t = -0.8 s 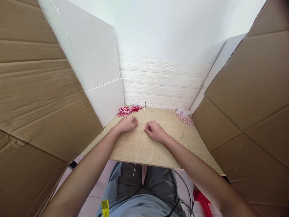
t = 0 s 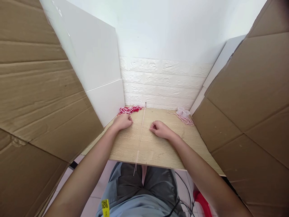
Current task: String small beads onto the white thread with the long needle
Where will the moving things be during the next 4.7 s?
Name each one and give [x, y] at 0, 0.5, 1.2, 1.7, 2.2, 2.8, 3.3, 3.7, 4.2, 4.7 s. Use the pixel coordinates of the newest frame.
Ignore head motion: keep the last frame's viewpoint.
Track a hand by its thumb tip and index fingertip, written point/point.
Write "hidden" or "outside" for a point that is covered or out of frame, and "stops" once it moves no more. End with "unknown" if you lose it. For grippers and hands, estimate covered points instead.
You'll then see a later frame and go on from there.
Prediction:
left hand: [131, 123]/[131, 123] [131, 123]/[129, 124] [138, 124]/[140, 123] [138, 129]/[140, 130] [138, 128]/[137, 131] [138, 126]/[135, 127] [137, 126]/[134, 127] stops
right hand: [151, 129]/[152, 130] [152, 122]/[154, 124] [150, 127]/[149, 123] [147, 130]/[145, 130] [147, 130]/[146, 131] [147, 129]/[148, 132] [148, 129]/[149, 132] stops

